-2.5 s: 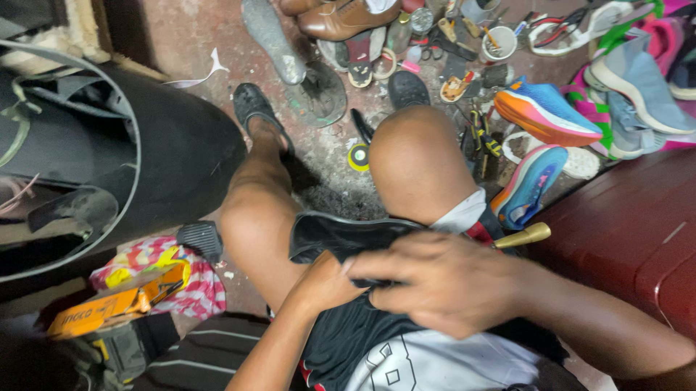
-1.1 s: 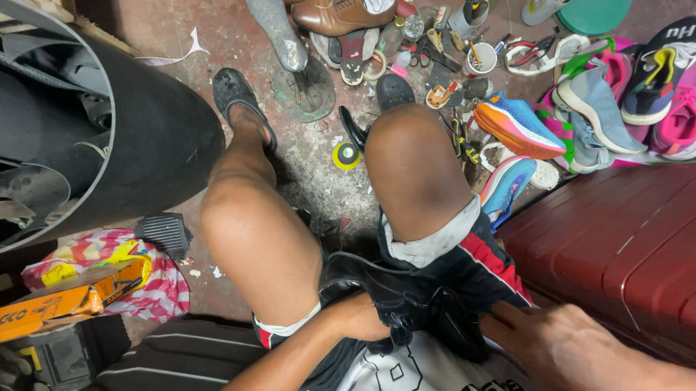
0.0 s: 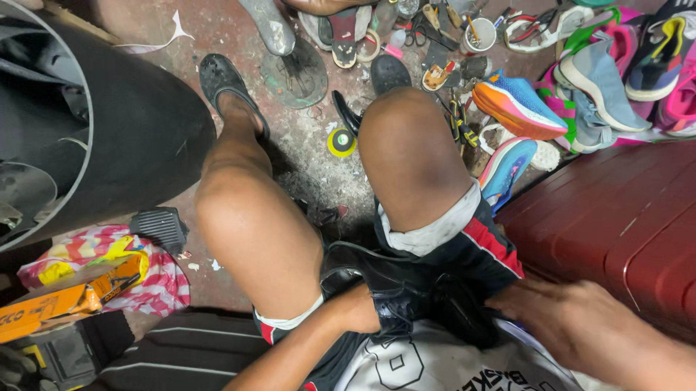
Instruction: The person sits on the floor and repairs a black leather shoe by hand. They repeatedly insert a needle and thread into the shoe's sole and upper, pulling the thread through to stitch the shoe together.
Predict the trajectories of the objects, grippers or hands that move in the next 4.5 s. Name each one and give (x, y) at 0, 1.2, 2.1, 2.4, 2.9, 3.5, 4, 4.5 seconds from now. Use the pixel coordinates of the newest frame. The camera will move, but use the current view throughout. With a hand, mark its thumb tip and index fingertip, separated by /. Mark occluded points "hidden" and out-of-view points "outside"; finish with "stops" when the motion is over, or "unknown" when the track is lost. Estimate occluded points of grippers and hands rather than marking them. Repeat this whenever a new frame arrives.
black leather shoe: (402, 291) (394, 290) (376, 284) (376, 283) (386, 276) (404, 261) (399, 262) (410, 272)
wooden-handled stitching awl: hidden hidden (488, 285) (501, 287) (539, 262) (544, 270) (529, 284) (493, 313)
black thread: hidden hidden hidden hidden hidden hidden (484, 283) (386, 295)
left hand: (404, 313)/(418, 297) (399, 320)/(400, 309) (378, 308)/(388, 288) (376, 308)/(386, 283) (367, 300)/(377, 289) (513, 301)/(501, 275) (484, 281)/(484, 269) (379, 301)/(381, 282)
right hand: (520, 322)/(493, 304) (513, 337)/(481, 300) (480, 310)/(486, 297) (475, 302)/(510, 286) (504, 268)/(540, 255) (503, 285)/(544, 268) (496, 302)/(483, 287) (460, 330)/(441, 304)

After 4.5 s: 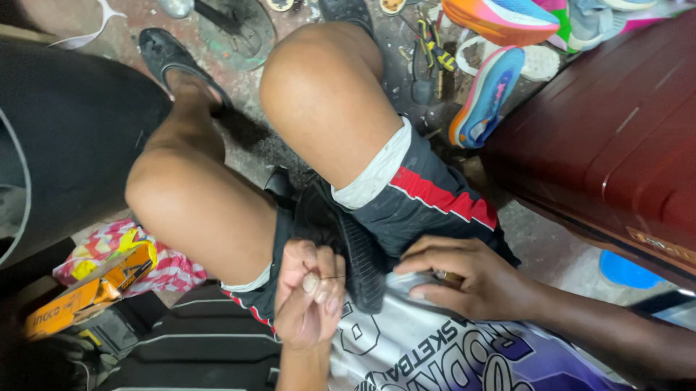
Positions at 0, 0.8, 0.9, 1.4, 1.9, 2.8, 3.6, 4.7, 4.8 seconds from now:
black leather shoe: (343, 250) (263, 233) (278, 218) (296, 208) (298, 192) (286, 194) (292, 198) (289, 204) (290, 205)
wooden-handled stitching awl: (446, 277) (403, 245) (412, 237) (423, 258) (443, 231) (486, 196) (447, 212) hidden hidden
black thread: (324, 276) (288, 316) (313, 303) (347, 266) (389, 232) (466, 234) (387, 242) (421, 248) (421, 249)
left hand: (316, 283)/(319, 263) (259, 343)/(269, 324) (281, 321)/(289, 301) (319, 307)/(329, 275) (335, 273)/(347, 238) (372, 229)/(384, 205) (430, 265)/(398, 181) (424, 267)/(377, 162) (422, 267)/(379, 162)
right hand: (421, 295)/(399, 272) (364, 280)/(351, 252) (373, 265)/(368, 246) (379, 290)/(402, 238) (413, 236)/(419, 234) (485, 217)/(472, 208) (402, 252)/(399, 234) (468, 257)/(451, 228) (453, 257)/(439, 233)

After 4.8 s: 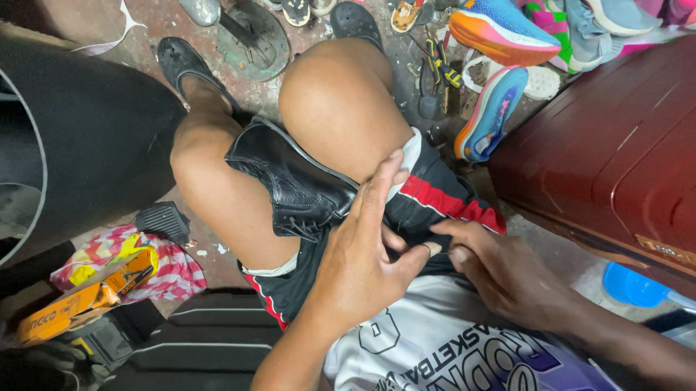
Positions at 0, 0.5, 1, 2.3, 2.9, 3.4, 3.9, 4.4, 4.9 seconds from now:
black leather shoe: (302, 187) (326, 199) (341, 279) (322, 288) (300, 276) (294, 291) (299, 305) (300, 300) (321, 291)
wooden-handled stitching awl: hidden (435, 255) (453, 277) (436, 258) (419, 254) (370, 244) (387, 262) (401, 263) (424, 255)
black thread: (424, 239) hidden hidden hidden hidden (346, 224) (364, 249) (382, 247) (395, 245)
left hand: (427, 254)/(389, 149) (281, 190)/(290, 181) (346, 310)/(351, 284) (300, 335)/(276, 358) (262, 329)/(250, 366) (277, 335)/(257, 370) (255, 346)/(256, 378) (164, 357)/(172, 383) (253, 349)/(256, 351)
right hand: (455, 251)/(441, 228) (405, 296)/(403, 214) (428, 297)/(401, 247) (412, 294)/(392, 252) (394, 284)/(366, 232) (358, 303)/(317, 214) (366, 311)/(337, 258) (378, 300)/(357, 259) (399, 298)/(381, 259)

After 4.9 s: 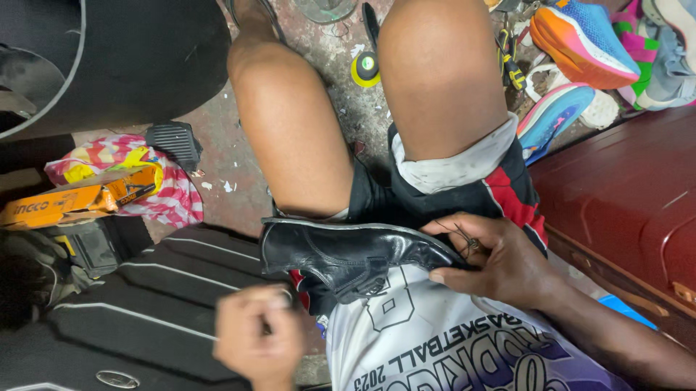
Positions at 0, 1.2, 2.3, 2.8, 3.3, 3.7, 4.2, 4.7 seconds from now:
black leather shoe: (353, 253) (348, 250) (335, 254) (336, 256) (340, 274) (338, 269) (331, 268) (346, 256)
wooden-handled stitching awl: (472, 244) (479, 253) (495, 249) (524, 205) (482, 224) (466, 228) (448, 189) (467, 188)
left hand: (271, 293)/(275, 295) (348, 280)/(341, 255) (331, 286)/(331, 264) (348, 288)/(344, 265) (343, 304)/(339, 282) (355, 297)/(358, 277) (337, 320)/(340, 286) (409, 317)/(402, 269)
right hand: (434, 280)/(423, 237) (440, 276)/(428, 227) (491, 260)/(496, 255) (519, 213)/(512, 234) (457, 225)/(484, 248) (438, 235)/(465, 249) (436, 200)/(449, 220) (456, 193)/(466, 220)

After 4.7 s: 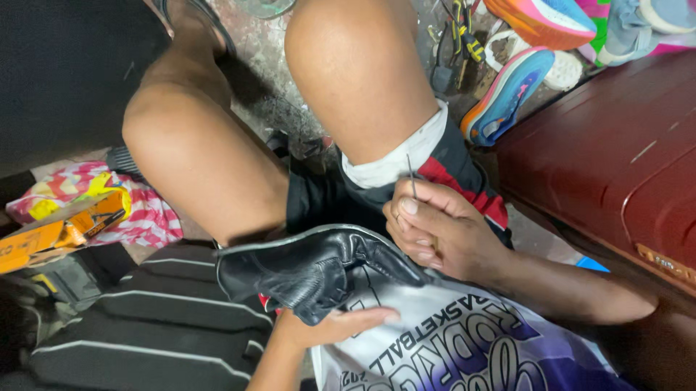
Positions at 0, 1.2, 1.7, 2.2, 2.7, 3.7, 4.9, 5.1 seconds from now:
black leather shoe: (318, 269) (318, 235) (309, 223) (330, 232) (340, 230) (339, 217) (341, 223) (344, 227)
wooden-handled stitching awl: (414, 193) (362, 288) (376, 272) (434, 249) (433, 244) hidden (434, 238) (443, 236)
left hand: (385, 321)/(375, 273) (321, 294)/(328, 225) (338, 283)/(324, 236) (406, 278)/(400, 266) (412, 267)/(388, 252) (411, 256)/(394, 238) (401, 281)/(399, 240) (373, 292)/(361, 240)
right hand: (404, 199)/(417, 225) (393, 290)/(348, 280) (422, 281)/(372, 263) (463, 258)/(416, 241) (452, 249)/(425, 236) (433, 255)/(427, 243) (449, 244)/(444, 237) (452, 248)/(441, 236)

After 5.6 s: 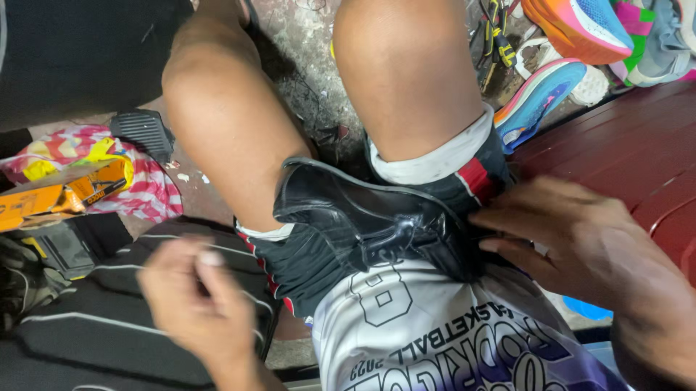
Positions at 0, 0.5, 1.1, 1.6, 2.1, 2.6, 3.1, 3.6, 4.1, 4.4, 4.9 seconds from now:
black leather shoe: (375, 219) (357, 213) (366, 224) (371, 229) (372, 216) (367, 216) (369, 215) (364, 217) stops
wooden-handled stitching awl: (500, 238) (526, 236) (526, 236) (501, 237) (478, 238) (466, 232) hidden hidden hidden hidden hidden
left hand: (215, 245)/(209, 238) (318, 250)/(303, 244) (362, 258)/(362, 246) (376, 246)/(376, 219) (384, 232)/(389, 212) (379, 236)/(380, 227) (383, 233)/(383, 227) (381, 237)/(377, 230) (374, 239)/(377, 220) (370, 243)/(374, 225) (355, 244)/(363, 217)
right hand: (490, 244)/(481, 215) (401, 288)/(386, 274) (402, 319)/(400, 311) (481, 256)/(476, 225) (500, 253)/(477, 235) (503, 269)/(466, 233) (491, 267)/(462, 230) (479, 263)/(459, 231) (489, 254)/(481, 236) (473, 249)/(479, 235) (471, 242)/(521, 230)

